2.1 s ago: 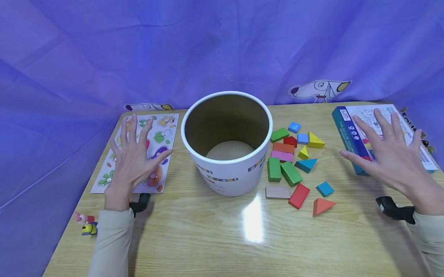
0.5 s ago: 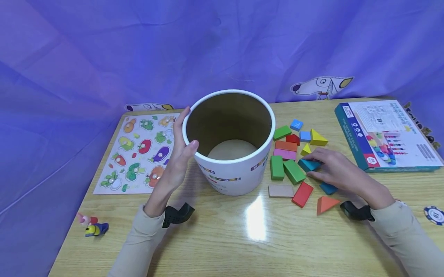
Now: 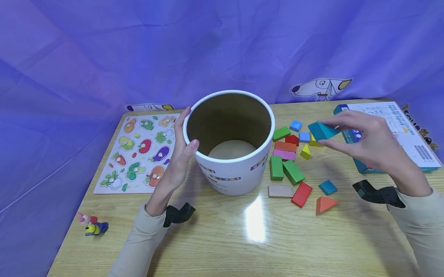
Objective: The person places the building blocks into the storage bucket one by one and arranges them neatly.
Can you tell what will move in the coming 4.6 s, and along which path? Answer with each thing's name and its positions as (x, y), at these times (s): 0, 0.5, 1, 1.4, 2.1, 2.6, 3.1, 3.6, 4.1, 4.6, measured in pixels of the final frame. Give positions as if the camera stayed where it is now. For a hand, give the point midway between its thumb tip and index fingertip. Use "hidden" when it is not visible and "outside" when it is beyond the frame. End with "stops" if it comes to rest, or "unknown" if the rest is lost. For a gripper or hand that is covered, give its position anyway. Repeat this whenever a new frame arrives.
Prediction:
teal triangular block: (322, 131) (247, 115) (233, 118) (234, 120) hidden hidden hidden hidden hidden hidden
green rectangular block: (293, 172) (293, 172) (293, 172) (293, 172) (293, 172) (294, 172) (304, 170) (308, 167) (302, 111) (245, 108)
right hand: (319, 136) (248, 119) (231, 121) (233, 123) (295, 132) (286, 173) (297, 171) (303, 166) (304, 115) (244, 107)

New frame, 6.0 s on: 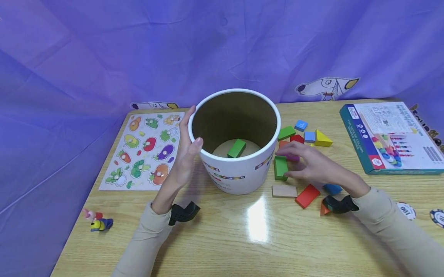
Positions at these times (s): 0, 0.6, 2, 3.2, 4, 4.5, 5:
green rectangular block: (281, 168) (280, 169) (259, 105) (241, 150) stops
plain wooden rectangular block: (284, 191) (284, 191) (284, 191) (284, 191) (284, 191) (289, 181) (308, 107)
right hand: (279, 165) (276, 170) (260, 105) (303, 156) (280, 192) (287, 181) (309, 113)

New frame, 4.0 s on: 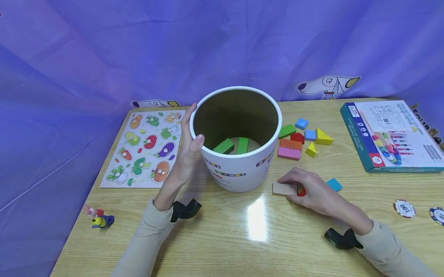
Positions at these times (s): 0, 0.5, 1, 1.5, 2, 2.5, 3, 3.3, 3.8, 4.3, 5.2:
plain wooden rectangular block: (284, 189) (290, 179) (309, 104) (251, 107) (245, 107) hidden hidden hidden hidden hidden hidden
red rectangular block: (302, 192) (302, 192) (302, 192) (302, 192) (302, 192) (302, 192) (302, 192) (302, 192) (305, 187) (304, 177) (271, 119)
right hand: (280, 190) (288, 179) (310, 110) (250, 109) (245, 107) (269, 109) (303, 171) (302, 190) (299, 191) (299, 178) (271, 122)

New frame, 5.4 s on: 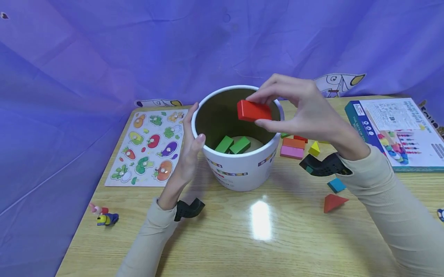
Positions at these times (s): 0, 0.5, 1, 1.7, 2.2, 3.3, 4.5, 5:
red rectangular block: (255, 111) (248, 113) (252, 129) (257, 148) stops
orange triangular block: (334, 202) (334, 202) (334, 202) (334, 202) (318, 193) (300, 122) hidden hidden
right hand: (254, 115) (246, 110) (277, 117) (330, 199) (310, 196) (301, 124) (273, 117) (325, 157)

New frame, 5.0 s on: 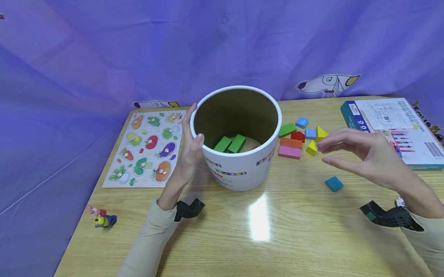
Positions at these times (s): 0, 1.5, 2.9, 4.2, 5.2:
teal square block: (334, 183) (297, 178) (251, 100) hidden hidden
right hand: (321, 156) (291, 180) (252, 104) (309, 145) (309, 151)

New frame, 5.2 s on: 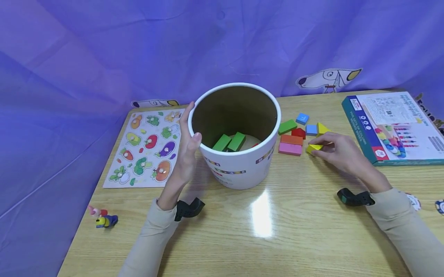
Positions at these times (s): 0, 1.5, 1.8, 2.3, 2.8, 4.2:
small yellow triangular block: (314, 148) (249, 141) stops
large yellow triangular block: (323, 129) (323, 129) (323, 129) (323, 129) (324, 129) (279, 90)
right hand: (310, 148) (240, 107) (261, 98) (310, 114) (315, 126) (273, 96)

